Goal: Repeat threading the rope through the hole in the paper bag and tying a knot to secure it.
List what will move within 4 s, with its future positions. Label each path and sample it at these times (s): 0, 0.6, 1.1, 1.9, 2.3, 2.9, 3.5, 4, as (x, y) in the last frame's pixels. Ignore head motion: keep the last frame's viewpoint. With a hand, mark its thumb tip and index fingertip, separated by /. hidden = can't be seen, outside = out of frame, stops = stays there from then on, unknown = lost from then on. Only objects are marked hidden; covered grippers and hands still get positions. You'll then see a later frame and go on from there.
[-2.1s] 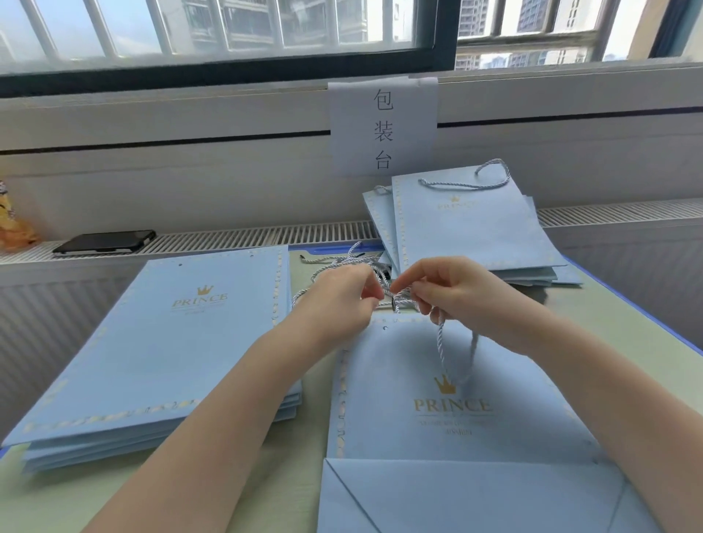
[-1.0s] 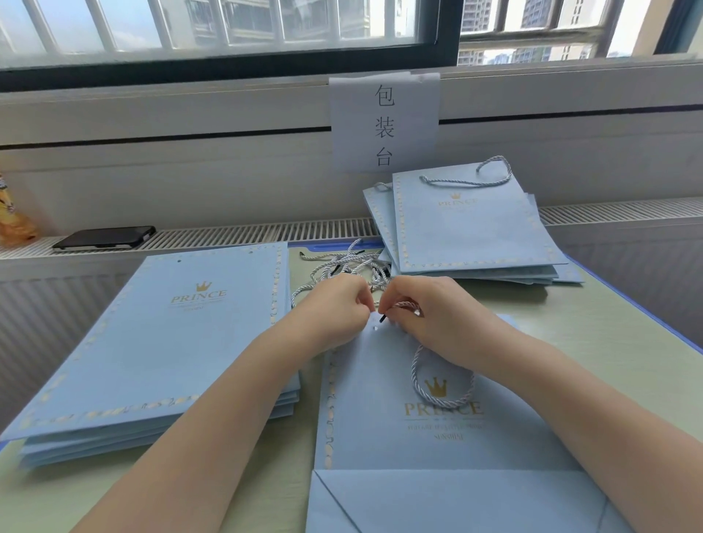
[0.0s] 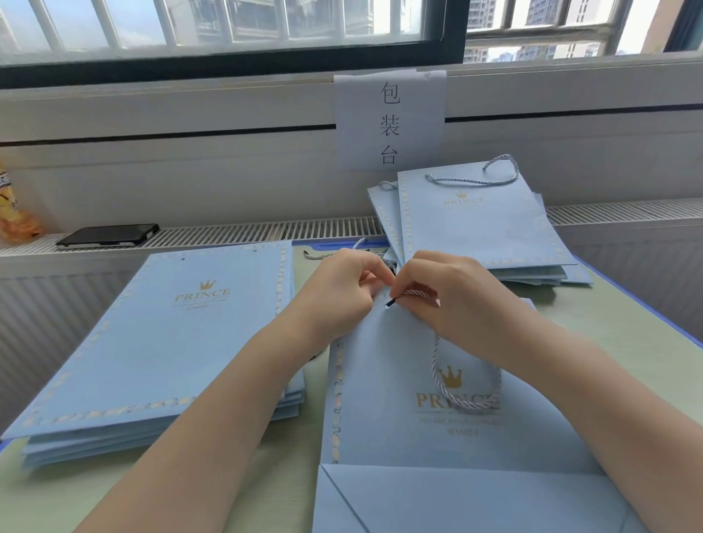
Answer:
light blue paper gift bag: (467, 423) (466, 419) (471, 426) (433, 433) (422, 438) (429, 403) (426, 396) (433, 368)
silver twisted rope handle: (459, 403) (468, 399) (492, 418) (472, 445) (471, 448) (445, 384) (385, 316) (402, 237)
left hand: (372, 284)/(398, 291) (379, 269)/(398, 276) (402, 265)/(423, 270) (398, 282)/(418, 280) (416, 310)/(425, 285) (373, 252)/(386, 255) (340, 255)/(354, 248) (323, 216)/(337, 211)
right hand: (401, 297)/(392, 297) (388, 299)/(385, 294) (395, 298)/(392, 286) (401, 326)/(394, 320) (423, 314)/(398, 313) (409, 264)/(428, 284) (367, 330)/(376, 349) (449, 241)/(460, 211)

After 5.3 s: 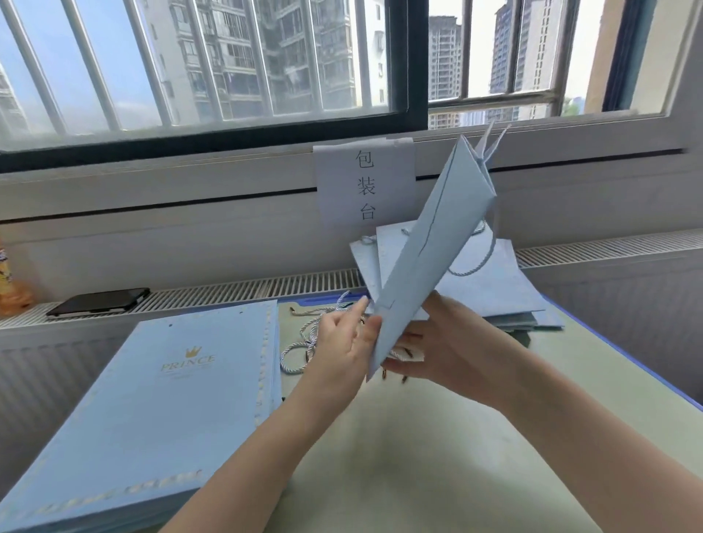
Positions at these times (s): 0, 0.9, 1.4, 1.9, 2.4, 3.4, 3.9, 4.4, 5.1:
light blue paper gift bag: (437, 242) (394, 262) (448, 255) (442, 268) stops
light blue paper gift bag: (159, 401) (159, 401) (159, 401) (159, 401) (159, 401) (174, 400) (252, 394) (319, 376) (456, 482)
silver twisted rope handle: hidden hidden hidden (323, 334) (358, 381) (346, 375) (331, 373) (408, 287) (380, 310)
left hand: (384, 311)/(387, 304) (332, 294)/(347, 284) (342, 324)/(339, 314) (321, 366)/(335, 348) (358, 325)/(367, 294) (182, 358)/(157, 343) (205, 347)/(200, 346) (238, 273)/(209, 269) (357, 326)/(345, 318)
right hand: (398, 278)/(371, 300) (391, 307)/(385, 302) (459, 286)/(448, 295) (410, 338)/(397, 350) (365, 353)/(363, 368) (342, 374)/(325, 384) (326, 367)/(324, 365) (395, 296)/(397, 305) (388, 321)/(385, 297)

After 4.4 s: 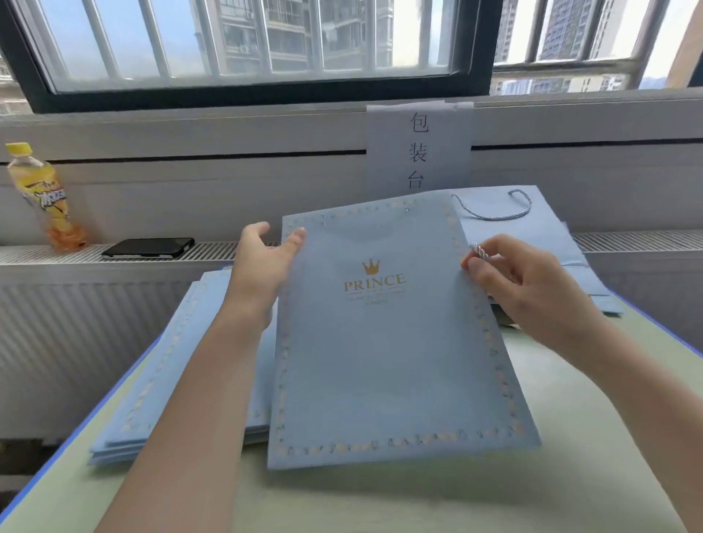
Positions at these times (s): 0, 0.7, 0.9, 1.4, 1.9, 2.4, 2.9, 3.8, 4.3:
light blue paper gift bag: (390, 330) (520, 444) (520, 444) (520, 444) (520, 444) (521, 431) (510, 427) (506, 416) (515, 411)
silver twisted rope handle: (479, 254) (444, 275) (461, 270) (468, 321) (463, 309) (601, 350) (604, 365) (598, 361) (458, 299)
left hand: (300, 227)/(268, 222) (412, 291)/(398, 282) (434, 256)/(463, 290) (443, 315)/(451, 312) (400, 317)/(386, 305) (404, 291)/(406, 288) (398, 304)/(404, 301) (405, 279)/(412, 288) (436, 302)/(430, 279)
right hand: (463, 262)/(464, 271) (465, 284)/(463, 260) (466, 271)/(466, 260) (446, 288)/(441, 276) (481, 298)/(446, 310) (442, 307)/(438, 321) (420, 311)/(416, 318) (420, 310)/(422, 295) (429, 294)/(428, 283)

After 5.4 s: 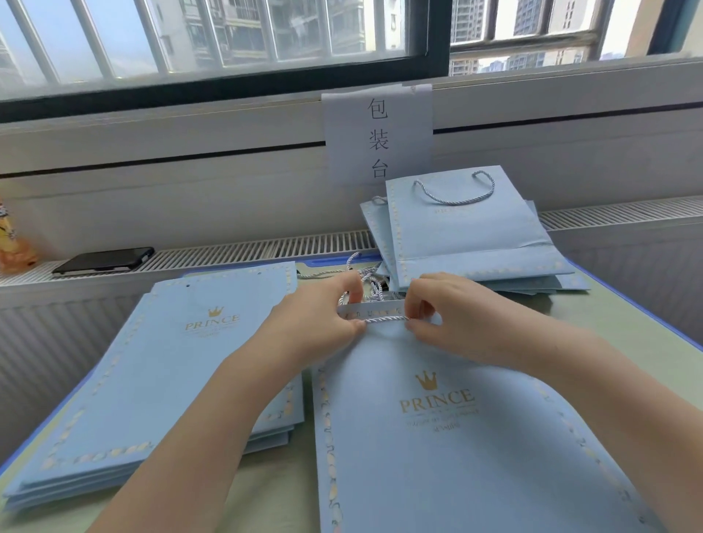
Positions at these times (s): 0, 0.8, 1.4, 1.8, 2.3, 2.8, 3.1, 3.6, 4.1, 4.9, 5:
light blue paper gift bag: (456, 423) (458, 425) (457, 437) (459, 432) (449, 425) (448, 425) (448, 424) (444, 432) (451, 442) (447, 439) (438, 444)
silver twisted rope handle: (390, 319) (430, 301) (440, 366) (438, 370) (433, 370) (423, 395) (423, 388) (433, 382) (439, 391) (429, 399) (423, 409)
left hand: (364, 315)/(359, 304) (344, 312)/(342, 316) (403, 320)/(388, 310) (411, 323)/(392, 295) (390, 291)/(379, 272) (388, 292)/(378, 272) (385, 288)/(376, 273) (386, 295)/(386, 294) (420, 311)/(391, 300) (423, 295)/(422, 280) (422, 297)/(431, 285)
right hand: (405, 314)/(406, 315) (453, 240)/(455, 268) (441, 302)/(425, 307) (432, 290)/(424, 289) (440, 276)/(436, 276) (425, 289)/(416, 288) (420, 280)/(417, 279) (424, 287)/(423, 287) (436, 308)/(430, 295) (412, 289)/(408, 266) (405, 294)/(406, 270)

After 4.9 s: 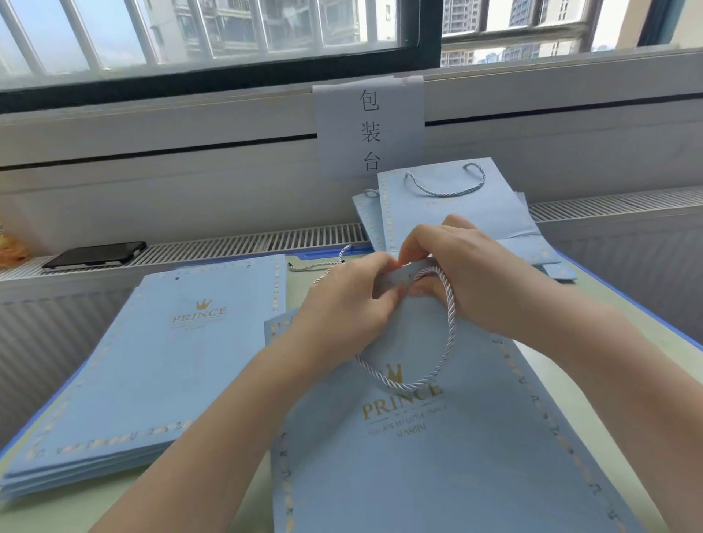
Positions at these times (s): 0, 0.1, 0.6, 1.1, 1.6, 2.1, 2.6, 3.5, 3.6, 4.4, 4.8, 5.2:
light blue paper gift bag: (434, 423) (425, 428) (422, 438) (420, 441) (421, 443) (425, 453) (426, 450) (429, 453) (429, 453) (463, 408) (482, 380) (471, 389)
silver twisted rope handle: (417, 385) (411, 395) (400, 419) (401, 424) (399, 435) (403, 450) (398, 461) (392, 499) (392, 499) (429, 383) (464, 329) (453, 336)
left hand: (412, 284)/(411, 270) (411, 286)/(420, 274) (397, 311)/(397, 300) (391, 316)/(397, 308) (393, 317)/(392, 308) (381, 307)/(393, 322) (378, 301)/(388, 325) (369, 331)/(379, 322) (375, 338)/(375, 324) (297, 257)/(318, 260) (343, 318)/(348, 311) (321, 300)/(329, 303)
right hand: (400, 279)/(397, 256) (394, 283)/(395, 260) (380, 311)/(397, 286) (394, 321)/(397, 311) (379, 320)/(390, 294) (389, 310)/(380, 295) (395, 300)/(383, 295) (381, 322)/(376, 302) (380, 321)/(374, 301) (463, 245)/(446, 256) (514, 220)/(513, 233) (505, 238)/(514, 245)

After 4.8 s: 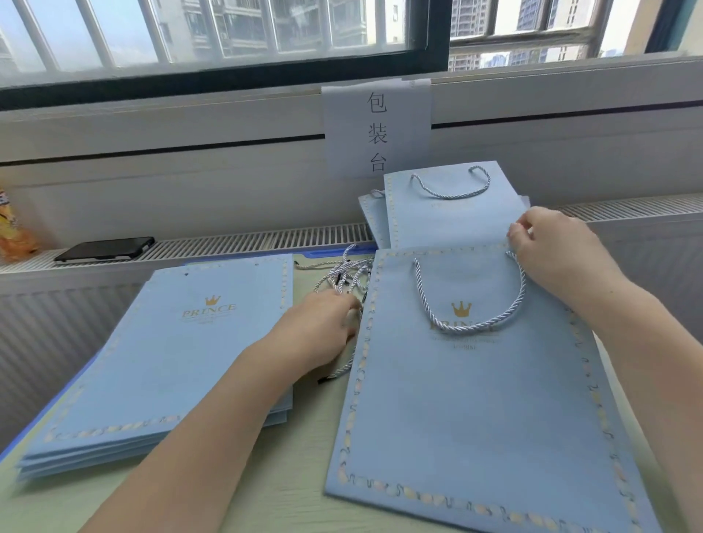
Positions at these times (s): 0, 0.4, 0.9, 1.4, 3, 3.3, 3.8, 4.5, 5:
light blue paper gift bag: (483, 379) (472, 388) (471, 401) (470, 388) (300, 370) (275, 376) (396, 351) (498, 403) (498, 403)
silver twisted rope handle: (467, 330) (456, 336) (450, 336) (449, 338) hidden hidden hidden hidden hidden
silver twisted rope handle: hidden (345, 292) (385, 236) (483, 300) (403, 332) (449, 304) (467, 235) (444, 294) (443, 305)
left hand: (348, 316)/(353, 309) (326, 298)/(334, 301) (364, 226)/(368, 226) (373, 300)/(363, 287) (257, 210)/(281, 251) (232, 270)/(246, 280) (313, 274)/(320, 256) (393, 273)/(396, 297) (400, 289)/(396, 298)
right hand: (518, 223)/(517, 236) (508, 241)/(517, 248) (386, 262)/(390, 267) (487, 254)/(508, 250) (387, 307)/(370, 320) (414, 265)/(395, 269) (476, 210)/(456, 201) (417, 254)/(417, 258) (400, 267)/(395, 262)

